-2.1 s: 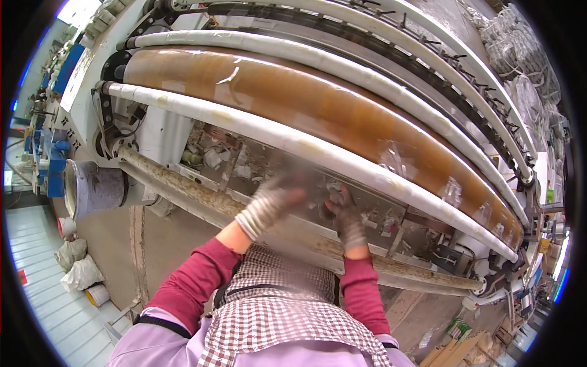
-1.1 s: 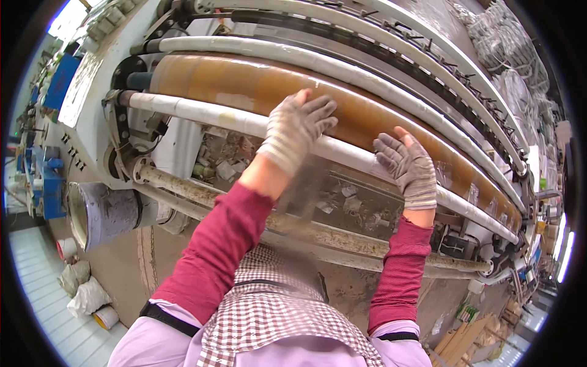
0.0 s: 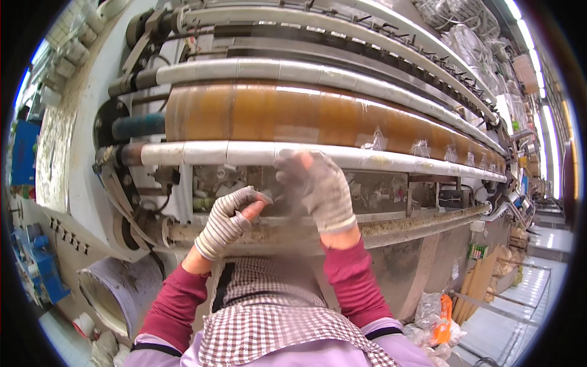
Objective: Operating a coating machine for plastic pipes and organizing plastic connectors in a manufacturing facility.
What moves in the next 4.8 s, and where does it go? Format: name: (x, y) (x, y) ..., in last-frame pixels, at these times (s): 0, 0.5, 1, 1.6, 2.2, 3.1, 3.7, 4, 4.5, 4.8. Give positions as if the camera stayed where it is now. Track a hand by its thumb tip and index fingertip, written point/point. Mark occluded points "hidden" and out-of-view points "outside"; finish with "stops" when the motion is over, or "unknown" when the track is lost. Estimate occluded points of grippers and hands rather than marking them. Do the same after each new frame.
left hand: (262, 204)/(263, 206) (315, 67)/(300, 69) (333, 55)/(337, 46) (426, 126)/(422, 105) (484, 163)/(486, 150) (494, 168)/(500, 161) (498, 170)/(500, 162) (498, 169)/(498, 161) (496, 176)/(500, 169) (501, 172)/(493, 168)
right hand: (310, 154)/(295, 157) (316, 108)/(319, 95) (353, 140)/(351, 135) (440, 277)/(438, 275) (463, 281)/(461, 281) (495, 225)/(496, 222) (500, 217)/(503, 214) (501, 216)/(504, 214) (501, 214)/(503, 212) (506, 215)/(508, 213)

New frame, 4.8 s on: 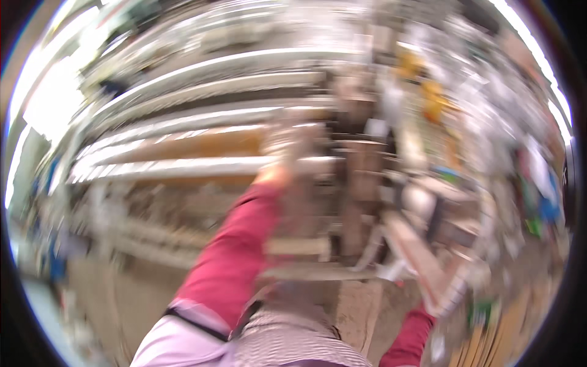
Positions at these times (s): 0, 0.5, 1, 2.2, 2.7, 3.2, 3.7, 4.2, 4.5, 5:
yellow utility knife: (443, 145) (443, 145) (370, 279) (306, 200) (308, 203) hidden hidden hidden hidden hidden
left hand: (292, 154)/(285, 158) (294, 271)/(296, 258) (308, 259)/(311, 246) (302, 218)/(305, 209) (302, 218)/(308, 211) (298, 277)/(299, 270) (265, 320)/(263, 307) (162, 338)/(162, 331) (115, 314)/(115, 308) (105, 328)/(110, 328)
right hand: (449, 256)/(460, 249) (475, 213)/(472, 198) (361, 287)/(360, 285) (299, 204)/(304, 195) (300, 209)/(305, 199) (438, 278)/(449, 267) (458, 202)/(463, 192) (315, 296)/(319, 294) (208, 295)/(213, 292) (96, 290)/(98, 288)

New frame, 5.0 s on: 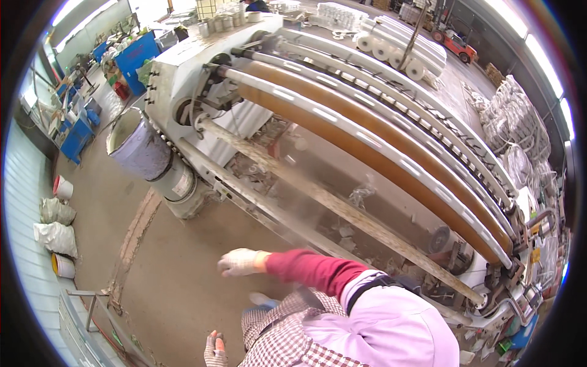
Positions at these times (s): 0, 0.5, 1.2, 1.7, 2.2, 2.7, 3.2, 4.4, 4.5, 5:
small roll of clear film: hidden hidden hidden hidden hidden hidden hidden (132, 175) (137, 217) (258, 335)
left hand: (216, 339)/(212, 332) (120, 239)/(120, 234) (113, 143)/(109, 136) (118, 146)/(119, 135) (117, 146)/(117, 135) (116, 145)/(118, 136) (117, 145)/(117, 136) (136, 163)/(146, 165) (134, 222)/(149, 211) (236, 344)/(273, 336)
right hand: (227, 276)/(226, 270) (173, 228)/(175, 228) (128, 136)/(132, 139) (136, 152)/(143, 148) (138, 139)/(139, 135) (152, 161)/(153, 155) (146, 158)/(152, 153) (116, 176)/(138, 174) (122, 215)/(144, 222) (260, 357)/(274, 353)

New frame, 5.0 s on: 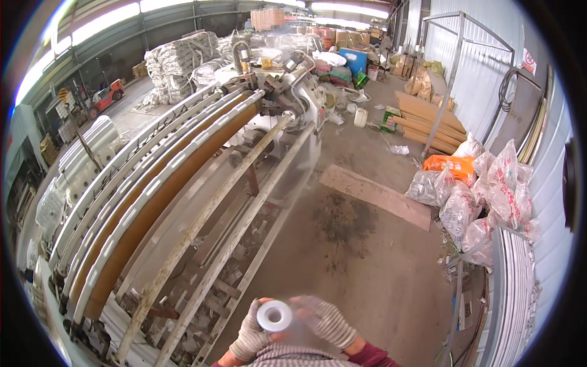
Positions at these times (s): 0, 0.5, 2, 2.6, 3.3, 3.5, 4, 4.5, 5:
small roll of clear film: (274, 317) (351, 165) (327, 85) (324, 78) (328, 80) (330, 79) stops
black handheld scale with strap: hidden hidden (249, 70) (303, 64) (322, 78) (323, 74) (327, 69) (329, 75) (329, 76)
left hand: (290, 335)/(273, 304) (359, 174)/(349, 160) (329, 81)/(323, 88) (329, 75)/(318, 80) (334, 76)/(323, 84) (337, 77)/(324, 81) (338, 79)/(322, 80) (337, 78)/(327, 85) (333, 78)/(329, 84)
right hand: (302, 312)/(297, 300) (408, 195)/(405, 198) (251, 71)/(247, 71) (297, 59)/(296, 64) (327, 77)/(318, 79) (324, 70)/(320, 78) (328, 66)/(324, 72) (330, 73)/(328, 78) (330, 74)/(328, 78)

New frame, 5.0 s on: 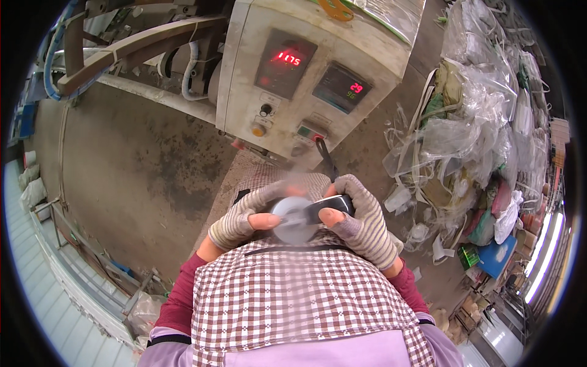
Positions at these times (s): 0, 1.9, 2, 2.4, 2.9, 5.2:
small roll of clear film: (293, 220) (275, 225) (265, 228) (164, 245) (74, 188) hidden
black handheld scale with strap: (329, 208) outside outside hidden hidden hidden
left hand: (277, 221)/(297, 193) (288, 246)/(276, 203) (277, 246)/(265, 204) (163, 260)/(163, 230) (69, 208)/(74, 191) (26, 141)/(30, 142)
right hand: (322, 214)/(332, 198) outside outside (354, 2)/(354, 9) (75, 196)/(80, 177) unknown

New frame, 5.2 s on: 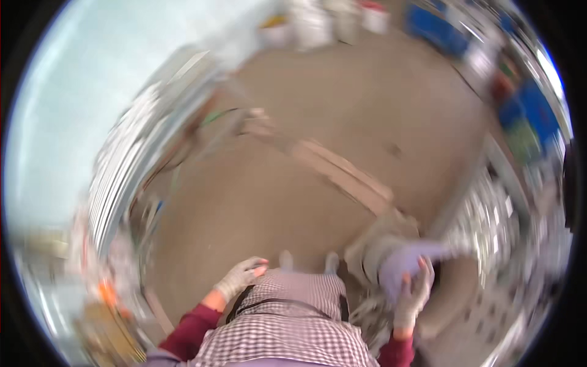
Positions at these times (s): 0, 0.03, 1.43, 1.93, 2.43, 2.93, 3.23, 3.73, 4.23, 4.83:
bunch of short white tube cores: hidden hidden (107, 142) (107, 142) (113, 140) (113, 141) (117, 145) (132, 143) (137, 143) (143, 129)
left hand: (263, 269)/(263, 263) (264, 270)/(265, 263) (97, 189)/(99, 189) (94, 153)/(98, 154) (105, 142)/(106, 145) (109, 144)/(113, 143) (114, 148)/(116, 145) (135, 152)/(135, 147) (138, 161)/(139, 159) (137, 146)/(139, 139)
right hand: (404, 272)/(418, 259) (408, 268)/(420, 255) (116, 149)/(122, 144) (109, 126)/(117, 123) (112, 128)/(117, 127) (112, 136)/(113, 135) (117, 142)/(115, 140) (133, 137)/(131, 138) (141, 137)/(137, 137) (162, 106)/(163, 99)

